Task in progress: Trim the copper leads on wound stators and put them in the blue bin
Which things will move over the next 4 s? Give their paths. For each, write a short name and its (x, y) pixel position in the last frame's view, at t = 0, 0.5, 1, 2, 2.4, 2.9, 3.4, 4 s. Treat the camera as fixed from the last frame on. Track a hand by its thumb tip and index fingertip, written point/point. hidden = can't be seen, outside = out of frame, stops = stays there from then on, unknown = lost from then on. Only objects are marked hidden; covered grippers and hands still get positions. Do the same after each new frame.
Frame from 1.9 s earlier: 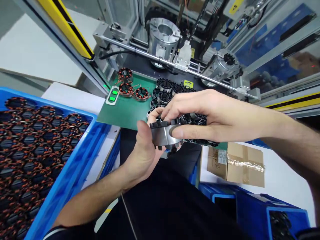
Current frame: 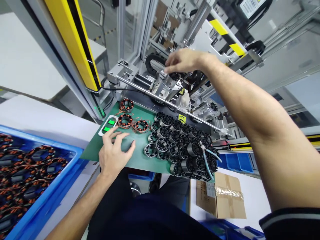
left hand: (132, 141)/(127, 135) (129, 142)/(126, 139) (129, 143)/(123, 152) (135, 145)/(123, 154) (140, 147)/(127, 157) (137, 153)/(128, 158) (142, 161)/(133, 165) (149, 162)/(144, 165)
right hand: (163, 72)/(167, 67) (155, 48)/(150, 56) (184, 46)/(172, 58) (261, 135)/(251, 126) (214, 169)/(213, 161) (212, 167)/(210, 160) (211, 167)/(210, 160) (209, 172)/(208, 165)

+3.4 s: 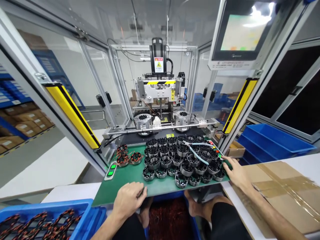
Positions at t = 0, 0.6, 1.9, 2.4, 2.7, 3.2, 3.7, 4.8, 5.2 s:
left hand: (144, 186)/(139, 196) (151, 184)/(149, 191) (152, 183)/(145, 175) (151, 186)/(150, 174) (150, 186)/(152, 174) (155, 193)/(159, 180) (156, 193)/(161, 180) (154, 192)/(156, 187) (155, 191)/(156, 187)
right hand: (223, 162)/(221, 157) (233, 171)/(230, 165) (233, 172)/(229, 170) stops

